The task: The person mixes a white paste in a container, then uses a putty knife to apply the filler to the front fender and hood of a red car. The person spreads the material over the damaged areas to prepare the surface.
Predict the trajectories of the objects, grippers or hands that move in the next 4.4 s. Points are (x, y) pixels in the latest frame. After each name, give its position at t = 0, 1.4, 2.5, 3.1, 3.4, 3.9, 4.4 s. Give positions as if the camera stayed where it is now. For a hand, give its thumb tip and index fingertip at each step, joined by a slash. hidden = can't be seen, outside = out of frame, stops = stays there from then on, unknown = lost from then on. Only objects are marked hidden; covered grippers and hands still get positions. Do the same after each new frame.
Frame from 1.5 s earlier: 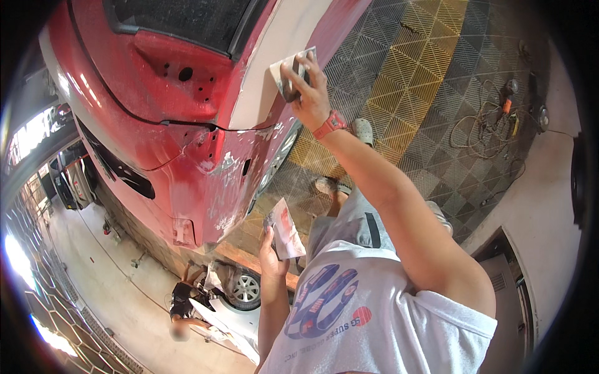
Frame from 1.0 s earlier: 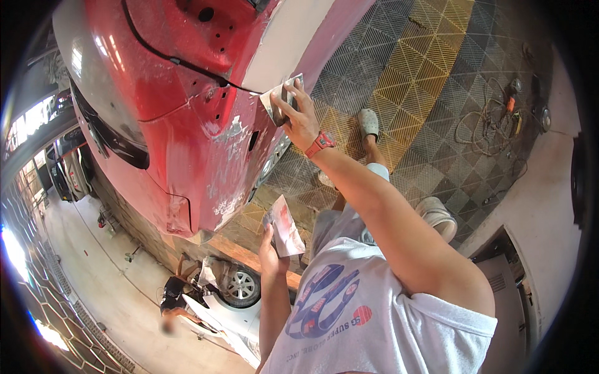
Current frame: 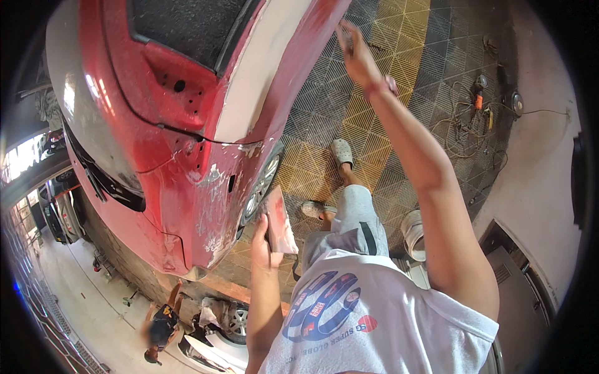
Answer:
wide putty knife with dark grip: (343, 37) (277, 198) (311, 104) (278, 115) (317, 135) (303, 240) (317, 190)
wide putty knife with red-stained filler: (277, 221) (257, 228) (276, 230) (285, 231) (283, 217) (262, 230) (278, 252)
left hand: (260, 216)/(271, 206) (242, 232)/(239, 221) (261, 230)/(265, 222) (267, 230)/(274, 222) (264, 221)/(266, 211) (245, 242)/(244, 228) (264, 260)/(267, 242)
right hand: (344, 51)/(333, 27) (298, 207)/(268, 204) (312, 97)/(310, 82) (276, 136)/(268, 122) (306, 157)/(297, 136) (319, 255)/(294, 262) (336, 197)/(318, 184)

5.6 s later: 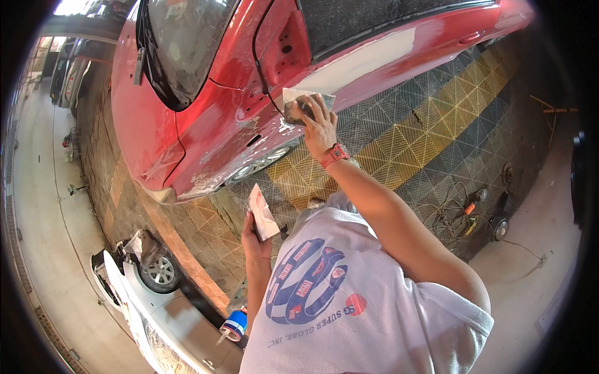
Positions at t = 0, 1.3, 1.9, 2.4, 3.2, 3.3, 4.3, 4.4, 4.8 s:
wide putty knife with dark grip: (305, 106) (373, 70) (407, 52) (340, 137) (303, 182) (305, 181) (410, 59) (410, 58) (401, 61)
wide putty knife with red-stained filler: (261, 213) (270, 202) (271, 199) (290, 172) (260, 171) (259, 172) (280, 183) (280, 182) (284, 178)
left hand: (247, 213)/(255, 204) (256, 200)/(265, 190) (257, 198)/(266, 190) (271, 162)/(279, 154) (240, 174)/(246, 163) (236, 175)/(242, 164) (262, 180)/(274, 170) (262, 179)/(274, 169) (266, 176)/(277, 165)
right hand: (310, 125)/(296, 105) (373, 90)/(367, 63) (404, 71)/(406, 47) (358, 131)/(350, 119) (309, 205)/(283, 205) (310, 204)/(284, 205) (416, 56)/(417, 55) (417, 54)/(418, 53) (404, 55)/(407, 54)

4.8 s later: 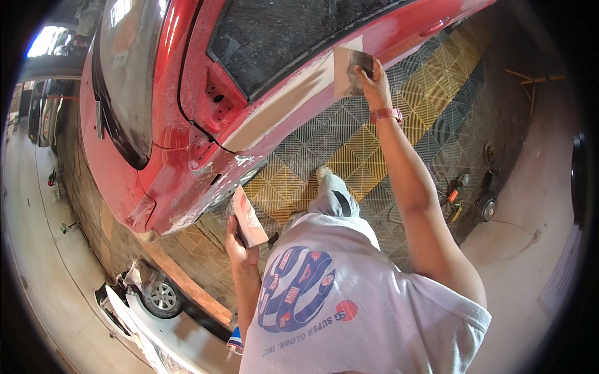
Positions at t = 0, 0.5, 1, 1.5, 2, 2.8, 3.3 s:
wide putty knife with dark grip: (352, 72) (315, 98) (259, 142) (291, 118) (253, 228) (254, 272) (332, 220)
wide putty knife with red-stained filler: (246, 217) (248, 218) (248, 224) (251, 229) (232, 223) (233, 239) (276, 248)
left hand: (229, 218)/(237, 206) (230, 220)/(239, 209) (230, 227)/(239, 215) (233, 234)/(241, 222) (218, 234)/(219, 223) (223, 247)/(227, 236) (262, 251)/(267, 242)
right hand: (355, 66)/(359, 62) (319, 92)/(330, 80) (267, 135)/(274, 121) (291, 114)/(301, 103) (267, 231)/(247, 216) (276, 273)/(250, 283) (334, 229)/(333, 209)

